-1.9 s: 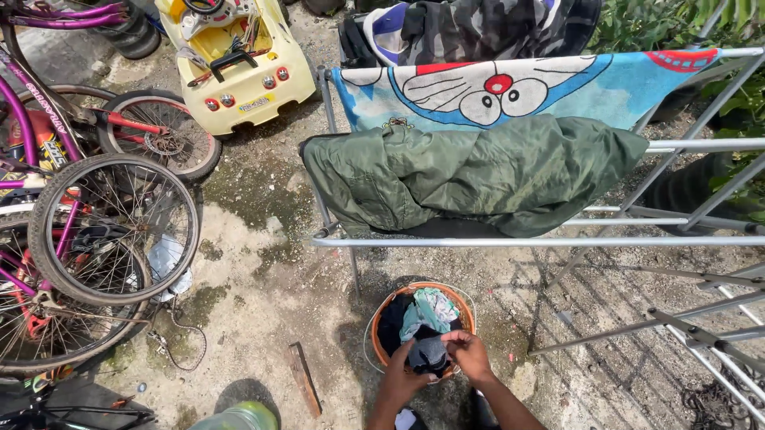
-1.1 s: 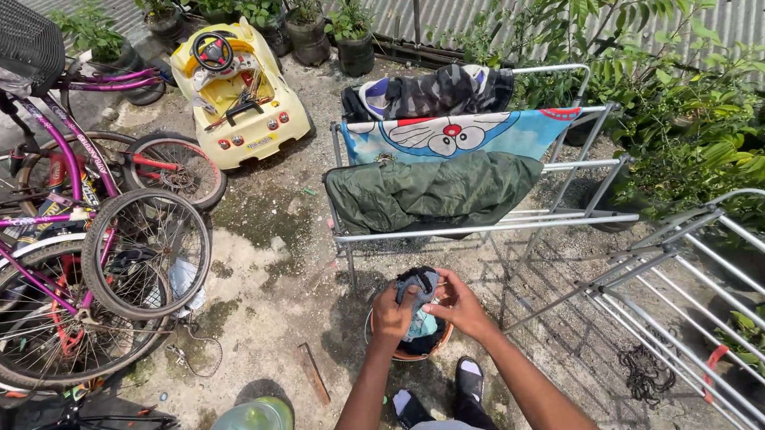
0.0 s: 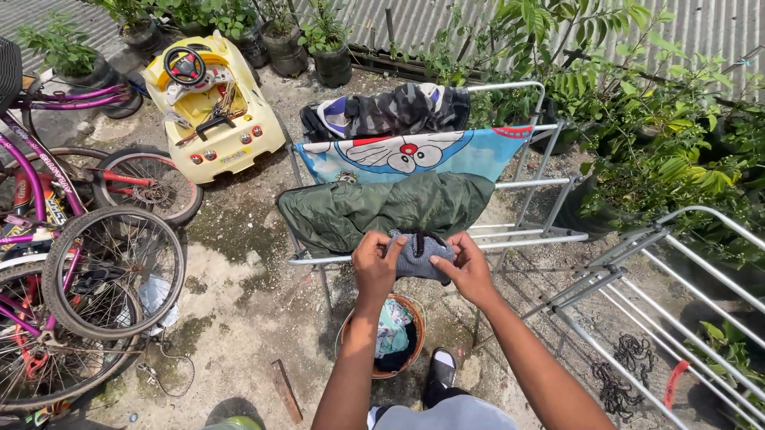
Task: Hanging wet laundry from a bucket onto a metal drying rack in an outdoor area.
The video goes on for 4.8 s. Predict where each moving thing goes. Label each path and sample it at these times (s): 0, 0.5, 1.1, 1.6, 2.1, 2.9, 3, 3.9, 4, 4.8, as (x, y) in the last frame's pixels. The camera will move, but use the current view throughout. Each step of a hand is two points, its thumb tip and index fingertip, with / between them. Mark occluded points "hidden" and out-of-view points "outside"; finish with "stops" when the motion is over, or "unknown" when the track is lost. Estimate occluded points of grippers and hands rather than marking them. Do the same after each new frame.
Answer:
small gray and black knit garment: (422, 258) (439, 248) (486, 194) (519, 175) (514, 182) (511, 195) (511, 194) (511, 189) (512, 188) (519, 192)
left hand: (402, 235)/(392, 252) (424, 241)/(410, 225) (470, 201)/(478, 175) (506, 184)/(508, 157) (502, 184)/(501, 169) (500, 189)/(500, 177) (501, 189)/(501, 176) (501, 187)/(504, 172) (501, 187)/(504, 172) (431, 227)/(435, 222)
right hand: (432, 259)/(444, 250) (455, 223)/(460, 213) (510, 186)/(503, 177) (543, 163)/(536, 151) (534, 178)/(527, 160) (530, 190)/(523, 178) (529, 191)/(522, 178) (526, 191)/(524, 170) (525, 191)/(525, 167) (466, 202)/(469, 179)

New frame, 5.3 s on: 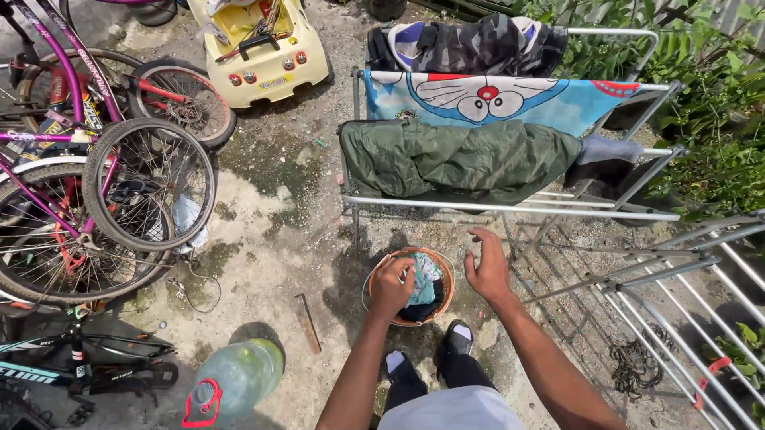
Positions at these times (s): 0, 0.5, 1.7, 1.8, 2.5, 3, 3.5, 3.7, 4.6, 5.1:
mint green floral shirt: (422, 278) (422, 278) (417, 278) (417, 279) (422, 283) (424, 277) (418, 274) (420, 270) (416, 295) (431, 282)
left hand: (411, 270)/(415, 263) (405, 297)/(405, 292) (409, 295)/(401, 290) (411, 295)/(404, 292) (392, 281)/(392, 278) (421, 290)/(416, 277) (405, 278)/(406, 269) (408, 278)/(408, 274) (427, 283)/(424, 277) (425, 293)/(423, 276)
right hand: (470, 251)/(470, 230) (451, 286)/(450, 268) (418, 295)/(426, 286) (419, 294)/(427, 286) (439, 265)/(439, 263) (438, 260)/(434, 252) (457, 248)/(464, 239) (455, 254)/(474, 232) (429, 295)/(425, 264) (437, 270)/(436, 265)

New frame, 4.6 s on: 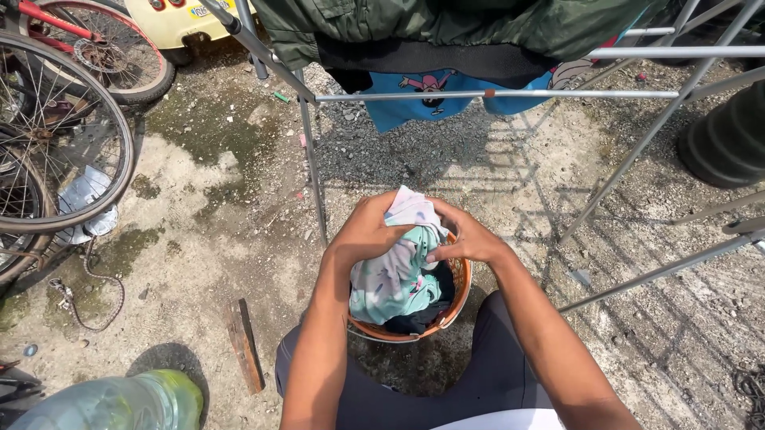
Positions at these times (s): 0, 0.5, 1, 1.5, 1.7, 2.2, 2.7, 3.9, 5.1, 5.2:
mint green floral shirt: (398, 263) (428, 239) (437, 225) (465, 130) (473, 10) hidden hidden hidden outside outside
left hand: (416, 225)/(410, 215) (418, 264)/(414, 236) (368, 234)/(364, 223) (312, 154)/(304, 111) (208, 41)/outside unknown
right hand: (425, 263)/(415, 201) (438, 194)/(435, 183) (517, 165)/(515, 146) (658, 64)/(649, 35) outside outside unknown

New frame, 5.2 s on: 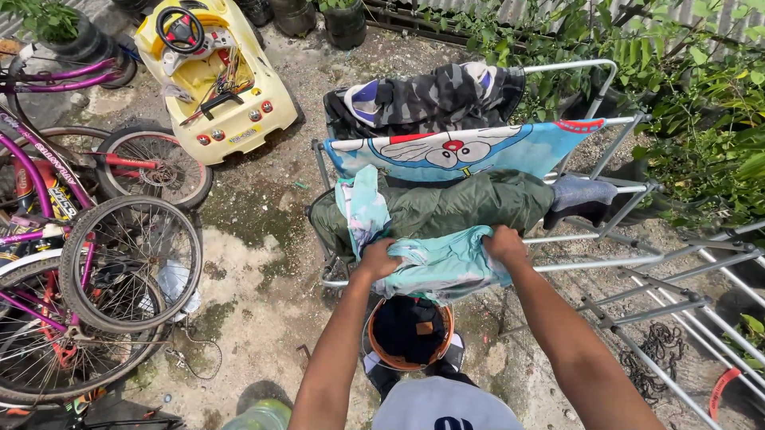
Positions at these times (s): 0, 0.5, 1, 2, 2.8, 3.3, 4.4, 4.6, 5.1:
mint green floral shirt: (430, 259) (429, 260) (436, 271) (427, 292) (427, 290) (425, 299) (419, 293) (416, 296) (410, 292)
left hand: (400, 256)/(397, 243) (370, 236)/(352, 212) (383, 257)/(381, 265) (342, 278)/(344, 288) (329, 271)/(326, 264) (323, 287)/(329, 301) (328, 277)/(320, 284) (327, 287)/(325, 296) (316, 277)/(317, 283)
right hand: (484, 237)/(489, 239) (483, 243)/(491, 247) (479, 244)/(489, 246) (517, 272)/(519, 269) (529, 252)/(538, 241) (515, 286)/(511, 282) (504, 294)/(500, 283) (505, 290)/(501, 287) (498, 289)/(494, 281)

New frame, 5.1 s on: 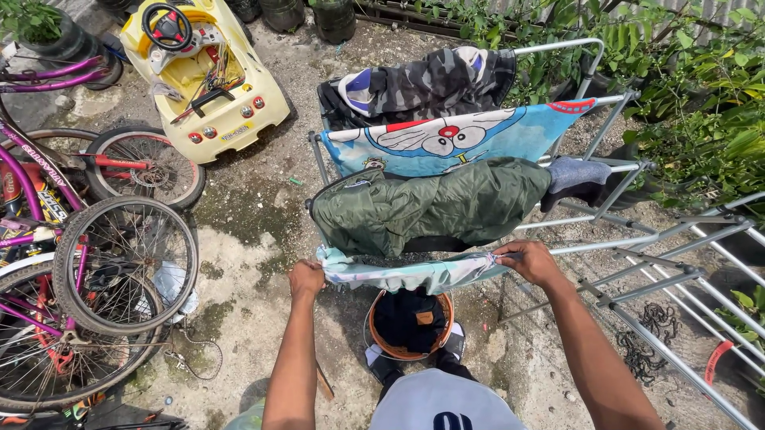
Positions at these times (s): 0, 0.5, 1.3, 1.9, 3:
left hand: (317, 264)/(318, 271) (325, 272)/(327, 282) (321, 266)/(322, 267) (334, 273)/(338, 287) (329, 273)/(327, 274)
right hand: (499, 266)/(495, 258) (500, 267)/(496, 261) (499, 269)/(496, 249) (509, 254)/(518, 260) (506, 262)/(507, 262)

